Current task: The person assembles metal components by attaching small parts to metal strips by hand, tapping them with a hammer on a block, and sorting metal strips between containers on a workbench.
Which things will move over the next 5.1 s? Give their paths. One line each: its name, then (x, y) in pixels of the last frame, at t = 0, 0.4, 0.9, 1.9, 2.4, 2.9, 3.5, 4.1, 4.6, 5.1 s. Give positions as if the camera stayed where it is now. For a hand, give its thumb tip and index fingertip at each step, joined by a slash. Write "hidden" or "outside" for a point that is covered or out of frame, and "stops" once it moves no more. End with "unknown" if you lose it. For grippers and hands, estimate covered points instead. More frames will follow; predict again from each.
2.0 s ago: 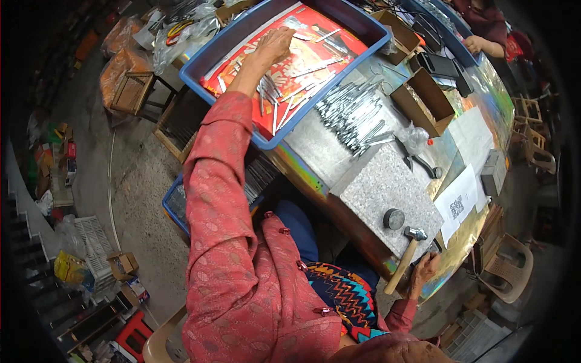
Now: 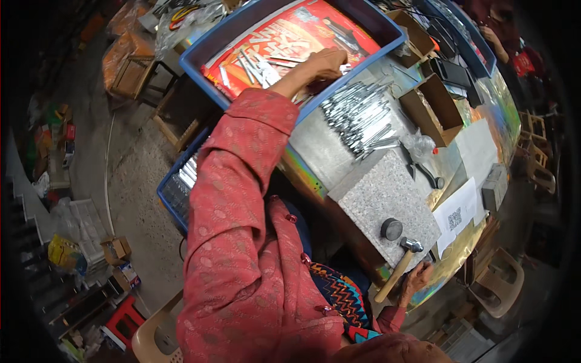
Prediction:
thin metal strip: hidden hidden hidden hidden (314, 101) (394, 238) (404, 256) (404, 263) (397, 257) (394, 249)
loose bunch of silver metal strips: (272, 73) (260, 92) (305, 152) stops
left hand: (342, 73)/(341, 62) (304, 91)/(306, 81) (239, 56)/(236, 48) (256, 70)/(255, 68) (319, 99)/(315, 92) (394, 228)/(395, 227) (397, 260)/(401, 254) (391, 261)/(394, 256) (389, 253)/(394, 256) (386, 260)/(398, 258)
right hand: (422, 264)/(423, 266) (424, 261)/(424, 263) (424, 261)/(424, 262) (422, 258)/(422, 259) (420, 255)/(423, 256) (427, 262)/(427, 257) (420, 264)/(415, 257) (419, 270)/(414, 262) (409, 259)/(406, 256) (400, 261)/(396, 258)

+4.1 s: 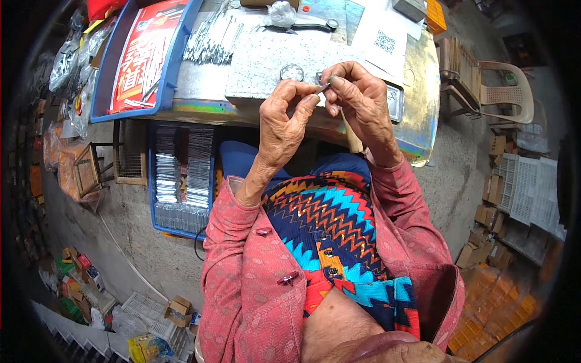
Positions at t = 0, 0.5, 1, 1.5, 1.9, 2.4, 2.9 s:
thin metal strip: (323, 88) (318, 93) (305, 87) (291, 81) (272, 69) (276, 50) (275, 46)
left hand: (314, 99)/(313, 94) (309, 97)/(310, 93) (309, 104)/(317, 92) (311, 94)/(305, 85) (288, 74)/(289, 73) (285, 57)/(286, 59) (285, 56)/(288, 56)
right hand: (339, 78)/(329, 78) (331, 84)/(329, 86) (329, 95)/(327, 99) (325, 93)/(321, 96) (310, 91)/(299, 85) (322, 102)/(311, 91) (334, 89)/(324, 79)

